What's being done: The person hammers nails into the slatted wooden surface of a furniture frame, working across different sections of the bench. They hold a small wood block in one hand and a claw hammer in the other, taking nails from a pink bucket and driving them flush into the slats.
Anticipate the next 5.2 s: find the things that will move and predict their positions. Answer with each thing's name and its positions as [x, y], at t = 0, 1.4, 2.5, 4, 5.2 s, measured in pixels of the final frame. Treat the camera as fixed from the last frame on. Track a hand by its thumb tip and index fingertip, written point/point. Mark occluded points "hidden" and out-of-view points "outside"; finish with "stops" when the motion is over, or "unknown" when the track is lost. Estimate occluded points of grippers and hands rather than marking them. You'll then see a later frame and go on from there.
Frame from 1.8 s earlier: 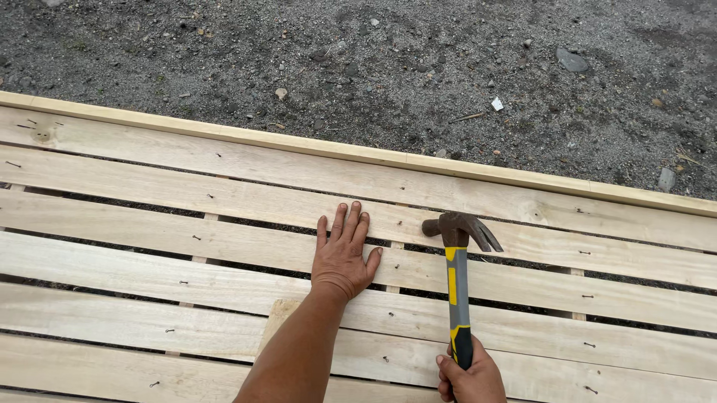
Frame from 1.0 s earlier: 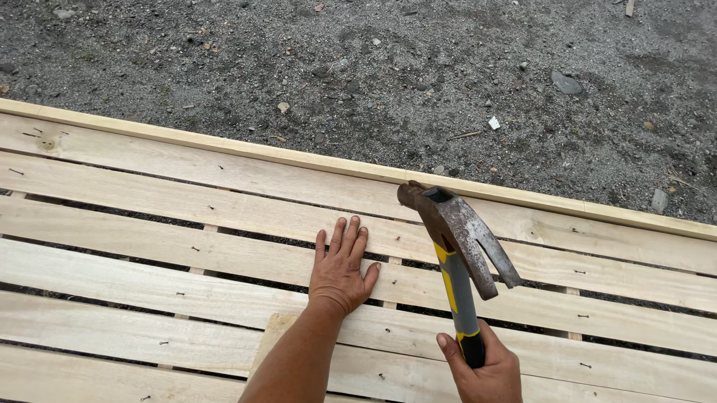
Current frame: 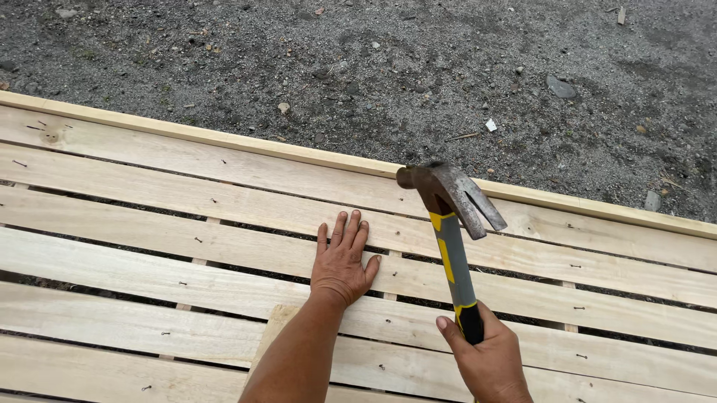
claw hammer with yellow and grey handle: [450, 249] [435, 272] [438, 301] [433, 303] [433, 322]
left hand: [378, 258]/[364, 222] [369, 276]/[363, 236] [367, 268]/[364, 231] [364, 270]/[359, 239] [376, 325]/[359, 272]
right hand: [442, 325]/[453, 323] [433, 335]/[444, 341] [436, 372]/[448, 369] [441, 370]/[454, 362] [442, 377]/[452, 389]

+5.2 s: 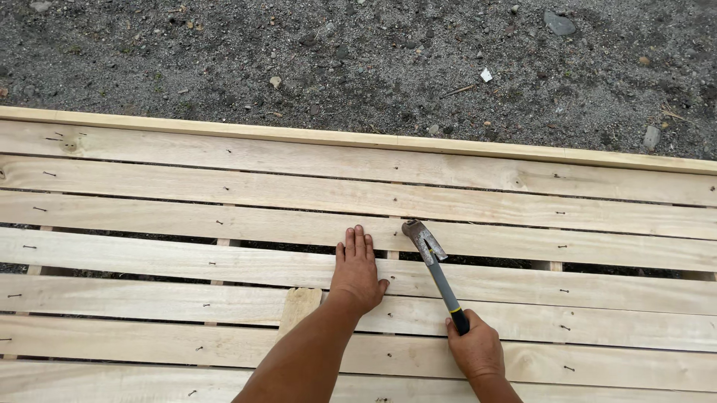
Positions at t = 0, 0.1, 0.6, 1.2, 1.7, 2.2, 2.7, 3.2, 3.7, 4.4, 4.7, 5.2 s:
claw hammer with yellow and grey handle: [437, 272] [438, 271] [433, 263] [448, 228] [455, 226] [448, 241] [428, 259] [437, 271] [439, 284] stops
left hand: [385, 280]/[365, 235] [383, 279]/[365, 234] [358, 258]/[362, 226] [360, 257]/[361, 224] [362, 259]/[362, 225] [364, 259]/[363, 225] [372, 263]/[361, 225] [379, 302]/[357, 267] [380, 298]/[358, 259] [379, 298]/[358, 255] [380, 296]/[359, 253] [380, 293]/[359, 248]
right hand: [448, 318]/[457, 327] [447, 317]/[456, 325] [440, 310]/[452, 321] [443, 289]/[453, 296] [443, 292]/[453, 305] [438, 302]/[451, 314] [436, 312]/[444, 313] [441, 327]/[452, 334] [446, 339]/[455, 338] [443, 342]/[453, 340] [445, 340]/[452, 343] [441, 341]/[452, 346]

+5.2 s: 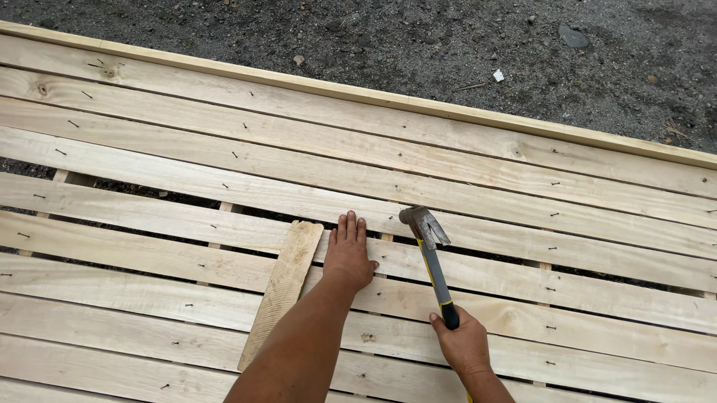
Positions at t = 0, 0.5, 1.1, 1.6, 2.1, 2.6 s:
claw hammer with yellow and grey handle: [432, 264] [432, 263] [422, 259] [419, 254] [419, 251] [420, 242]
left hand: [376, 262]/[361, 217] [376, 263]/[363, 217] [376, 261]/[362, 215] [373, 261]/[362, 213] [354, 233]/[352, 209] [357, 223]/[357, 195]
right hand: [430, 315]/[440, 322] [428, 315]/[438, 329] [425, 308]/[436, 314] [423, 304]/[434, 310] [421, 299]/[431, 302] [427, 297]/[437, 304]

